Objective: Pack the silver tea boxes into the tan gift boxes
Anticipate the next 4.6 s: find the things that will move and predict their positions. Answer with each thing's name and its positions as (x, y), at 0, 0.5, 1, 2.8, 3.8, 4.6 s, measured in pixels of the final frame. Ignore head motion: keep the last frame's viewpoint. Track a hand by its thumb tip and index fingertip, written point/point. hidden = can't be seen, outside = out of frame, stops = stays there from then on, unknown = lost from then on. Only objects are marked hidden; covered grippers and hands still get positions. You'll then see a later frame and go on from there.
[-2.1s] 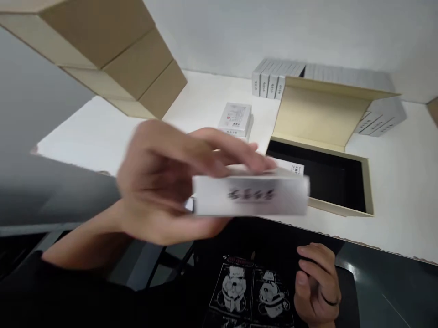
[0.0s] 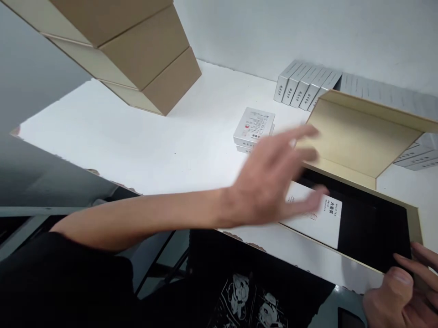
tan gift box with hinged lid: (359, 191) (359, 191) (359, 191) (348, 202) (352, 183) (352, 183)
silver tea box: (316, 214) (316, 214) (316, 214) (316, 214) (330, 228) (325, 225)
silver tea box: (254, 126) (247, 107) (349, 182) (359, 235) hidden hidden
silver tea box: (244, 148) (244, 148) (244, 148) (378, 99) (355, 235) (345, 227)
left hand: (319, 184)/(316, 160) (253, 89)/(222, 81) (411, 253)/(423, 233) unknown

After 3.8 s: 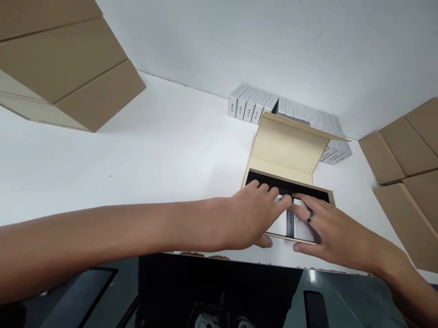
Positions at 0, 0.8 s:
left hand: (266, 244)/(280, 205) (257, 247)/(281, 210)

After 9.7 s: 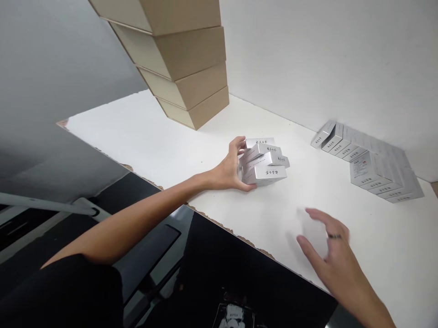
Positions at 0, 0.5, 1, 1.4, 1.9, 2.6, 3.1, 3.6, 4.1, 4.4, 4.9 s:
silver tea box: (267, 173) (308, 242) (328, 247) (328, 260) (329, 263) (329, 263) (359, 281) (355, 277) (340, 250) (342, 252) (334, 256)
silver tea box: (274, 160) (318, 219) (328, 224) (325, 226) (325, 226) (325, 226) (325, 226) (325, 226) (325, 226) (325, 226) (331, 234)
silver tea box: (264, 150) (304, 203) (323, 207) (319, 201) (317, 206) (317, 206) (317, 206) (317, 206) (317, 206) (318, 206) (318, 214)
silver tea box: (259, 143) (306, 189) (327, 194) (324, 185) (320, 186) (318, 188) (313, 180) (314, 180) (318, 190) (323, 193) (324, 202)
left hand: (256, 189)/(251, 138) (294, 260)/(298, 187) (307, 272)/(329, 203) (295, 234)/(321, 192) (299, 222)/(315, 184) (292, 231)/(310, 183) (293, 228)/(304, 181) (295, 224)/(316, 192) (296, 244)/(313, 198) (301, 246)/(321, 197) (314, 253)/(316, 206)
right hand: (299, 234)/(307, 214) (296, 246)/(333, 207) (324, 251)/(339, 227) (335, 261)/(348, 244) (337, 267)/(350, 249) (341, 270)/(356, 256) (355, 288)/(403, 278) (354, 285)/(394, 280) (316, 267)/(360, 247) (316, 263)/(384, 254) (303, 258)/(347, 235)

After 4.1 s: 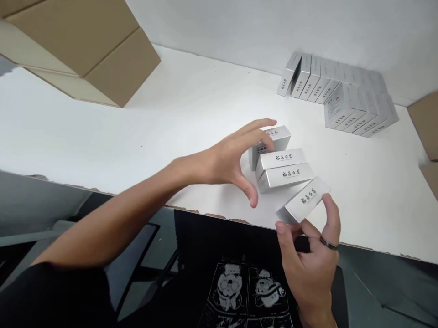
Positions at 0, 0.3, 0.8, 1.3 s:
silver tea box: (305, 201) (309, 202) (300, 209) (303, 215)
silver tea box: (287, 176) (287, 176) (294, 187) (286, 193)
silver tea box: (281, 160) (281, 162) (284, 170) (281, 173)
silver tea box: (272, 141) (278, 144) (281, 155) (278, 156)
left hand: (259, 208)/(274, 154) (266, 208)/(281, 150) (278, 212)/(277, 162) (273, 250)/(278, 153)
right hand: (282, 224)/(324, 193) (285, 220)/(350, 193) (271, 218)/(315, 184) (277, 222)/(321, 187)

